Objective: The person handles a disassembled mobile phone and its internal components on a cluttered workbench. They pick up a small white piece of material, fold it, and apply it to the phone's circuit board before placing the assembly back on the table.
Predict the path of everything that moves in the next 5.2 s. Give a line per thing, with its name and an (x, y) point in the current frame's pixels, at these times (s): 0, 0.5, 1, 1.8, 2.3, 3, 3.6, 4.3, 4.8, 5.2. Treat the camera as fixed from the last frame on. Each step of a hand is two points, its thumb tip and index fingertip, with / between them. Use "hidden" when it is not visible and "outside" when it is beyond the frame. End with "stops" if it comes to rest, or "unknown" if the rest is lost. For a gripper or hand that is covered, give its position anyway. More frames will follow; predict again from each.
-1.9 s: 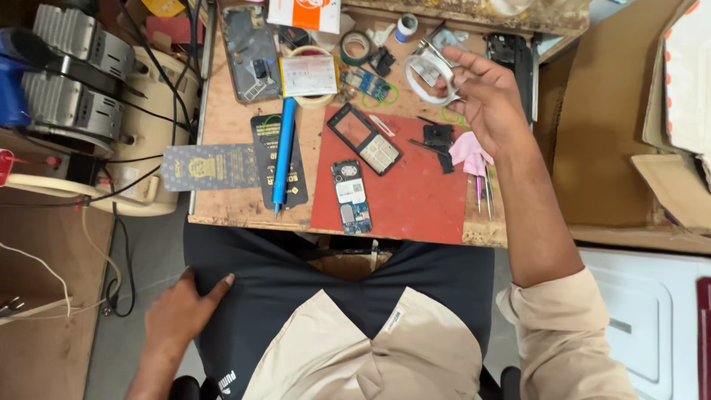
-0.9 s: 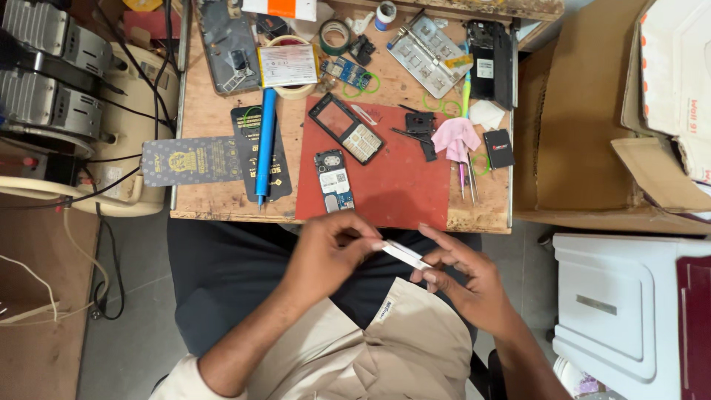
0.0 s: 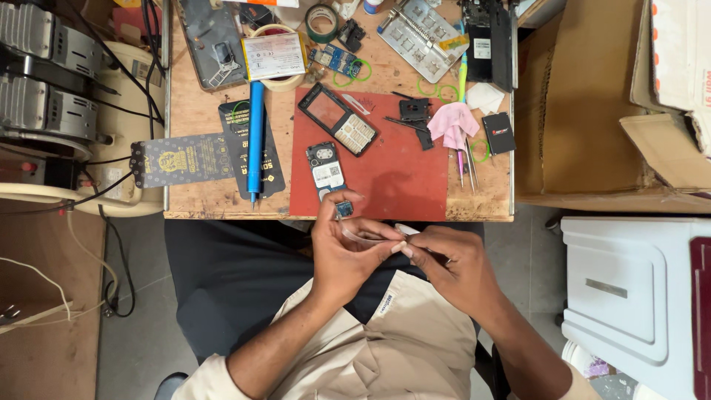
thin white tape roll: (380, 238) (438, 250) (435, 157) (497, 92) stops
small white tape strip: (367, 236) (324, 199) (335, 210) (431, 198) (440, 205) (439, 204) (443, 199) (430, 187) (407, 217) (426, 207)
left hand: (396, 242)/(363, 201) (361, 196)/(320, 172) (360, 198)/(323, 172) (420, 222)/(416, 189) (430, 205)/(438, 201) (429, 208)/(438, 202) (432, 204)/(437, 200) (432, 204)/(433, 193) (390, 217)/(399, 218) (298, 255)/(231, 206)
right hand: (408, 251)/(407, 245) (406, 290)/(395, 276) (406, 201)/(405, 180) (449, 184)/(439, 168) (451, 205)/(446, 182) (450, 204)/(445, 180) (451, 197)/(451, 180) (454, 199)/(451, 188) (425, 222)/(418, 204) (437, 212)/(422, 193)

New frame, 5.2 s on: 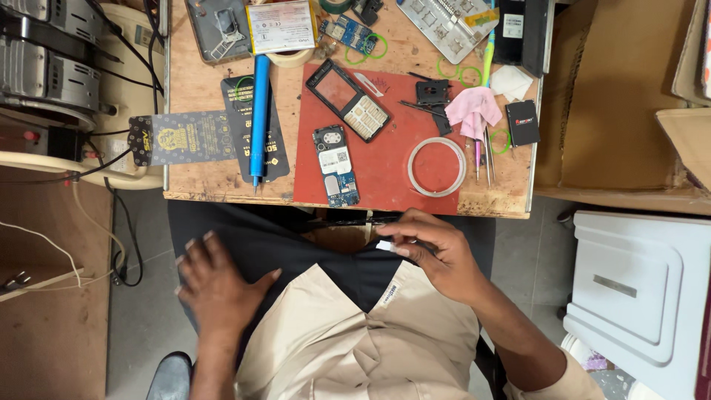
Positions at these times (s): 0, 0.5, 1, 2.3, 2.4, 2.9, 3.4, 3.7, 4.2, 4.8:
small white tape strip: (386, 246) (383, 255) (388, 255) (372, 243) (380, 233) (394, 210) (403, 226) (386, 222) (385, 222) (387, 214)
blue phone circuit board with screen: (336, 166) (336, 166) (336, 166) (336, 166) (336, 166) (336, 160) (344, 239) (349, 238) (342, 226) (341, 217)
left hand: (273, 274)/(211, 228) (200, 240)/(187, 229) (397, 275)/(382, 246) (360, 248)/(356, 238) (353, 235)/(349, 217) (333, 197)/(334, 182) (343, 205)/(352, 207) (348, 210)/(357, 208) (353, 216)/(359, 205) (357, 211)/(355, 210)
right hand: (396, 250)/(382, 233) (394, 259)/(387, 226) (397, 255)/(395, 221) (379, 246)/(370, 234) (384, 237)/(380, 228) (404, 214)/(402, 208) (408, 229)/(409, 220) (391, 227)/(392, 220) (377, 223)/(378, 217) (377, 215)/(381, 208)

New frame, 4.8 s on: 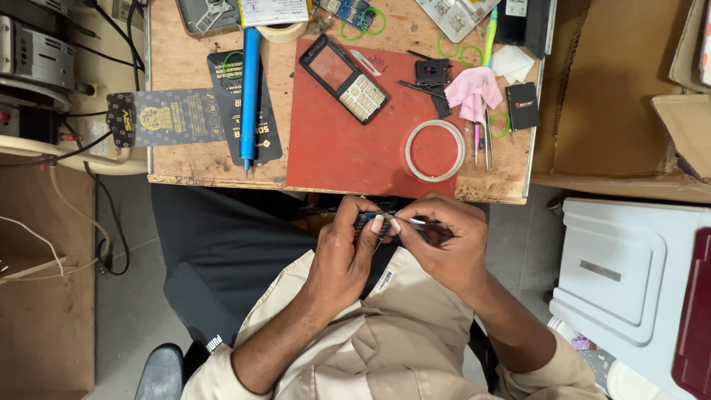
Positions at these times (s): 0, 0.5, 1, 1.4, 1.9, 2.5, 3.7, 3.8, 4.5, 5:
left hand: (381, 217)/(377, 215) (384, 221)/(379, 220) (379, 225)/(382, 213) (387, 219)/(383, 217) (387, 217)/(380, 215) (386, 215)/(380, 211) (391, 205)/(383, 213) stops
right hand: (397, 220)/(401, 214) (399, 223)/(404, 218) (402, 226)/(401, 217) (402, 221)/(404, 212) (404, 220)/(407, 212) (400, 217)/(409, 211) (402, 216)/(407, 212) (402, 215)/(407, 212) (401, 211)/(405, 208) (403, 209)/(410, 202)

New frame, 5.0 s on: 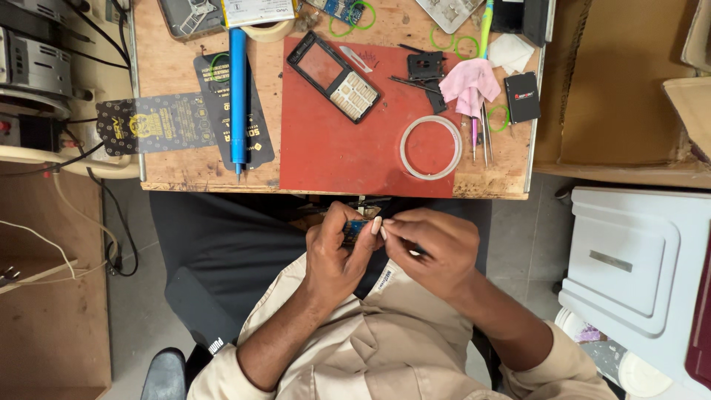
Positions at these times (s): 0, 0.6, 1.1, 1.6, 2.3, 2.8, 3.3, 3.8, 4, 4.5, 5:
small white tape strip: (389, 223) (409, 206) (409, 211) (403, 215) (401, 219) (403, 217) (404, 213) (422, 198) (405, 212) stops
blue phone circuit board with screen: (358, 232) (361, 222) (362, 225) (367, 219) (361, 221) (360, 219) (360, 219) (357, 210) (367, 213) (379, 215) (381, 216)
left hand: (377, 221)/(362, 225) (379, 214)/(364, 215) (386, 217)/(363, 222) (384, 218)/(371, 211) (392, 218)/(365, 204) (394, 217)/(362, 201) (393, 212)/(365, 198) (372, 205)/(366, 195) (373, 219)/(374, 206) (382, 229)/(377, 202) (392, 223)/(378, 205)
right hand: (385, 226)/(391, 220) (412, 209)/(413, 199) (413, 211)/(412, 204) (407, 217)/(407, 209) (403, 222)/(401, 198) (405, 224)/(418, 220) (409, 218)/(407, 210) (419, 202)/(415, 193) (421, 210)/(411, 201) (417, 213)/(410, 208) (417, 215)/(411, 215)

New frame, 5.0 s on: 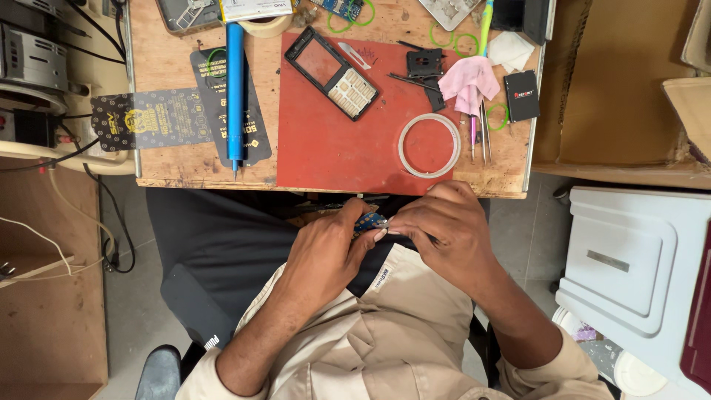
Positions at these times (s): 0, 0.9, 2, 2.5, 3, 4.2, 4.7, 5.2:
small white tape strip: (388, 227) (404, 232) (420, 230) (421, 232) (410, 244) (425, 235) (422, 259) (433, 234)
blue phone circuit board with screen: (368, 226) (366, 234) (388, 246) (398, 259) (387, 255) (387, 267) (386, 270) (397, 248)
left hand: (378, 233)/(365, 214) (385, 237)/(368, 232) (404, 250)/(389, 242) (399, 254)/(422, 243) (398, 250)/(396, 249) (395, 258)/(386, 258) (392, 259)/(387, 263) (413, 251)/(400, 242)
right hand: (403, 225)/(396, 226) (399, 233)/(405, 228) (407, 241)/(412, 235) (419, 246)/(406, 233) (421, 251)/(415, 232) (417, 242)/(421, 234) (427, 282)/(435, 278) (435, 238)/(446, 227)

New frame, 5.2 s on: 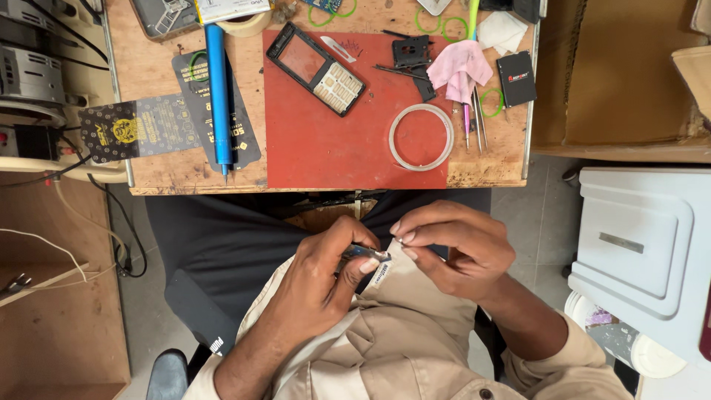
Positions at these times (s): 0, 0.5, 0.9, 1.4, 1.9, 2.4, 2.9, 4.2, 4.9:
small white tape strip: (399, 240) (398, 236) (396, 233) (397, 233) (394, 235) (392, 228) (384, 226) (379, 227) (392, 226)
blue phone circuit board with screen: (364, 256) (363, 248) (354, 242) (346, 240) (345, 233) (346, 243) (344, 238) (323, 228) (334, 232)
left hand: (378, 258)/(369, 248) (370, 238)/(363, 245) (363, 234)/(356, 238) (361, 238)/(348, 234) (359, 231)/(347, 225) (357, 225)/(351, 221) (374, 227)/(347, 212) (362, 224)/(325, 203) (369, 234)/(337, 212)
right hand: (402, 243)/(410, 234) (402, 238)/(409, 229) (401, 237)/(407, 228) (400, 236)/(407, 227) (398, 237)/(405, 228) (393, 228)/(399, 221) (381, 229)/(391, 221) (381, 231)/(393, 218) (385, 235)/(382, 222)

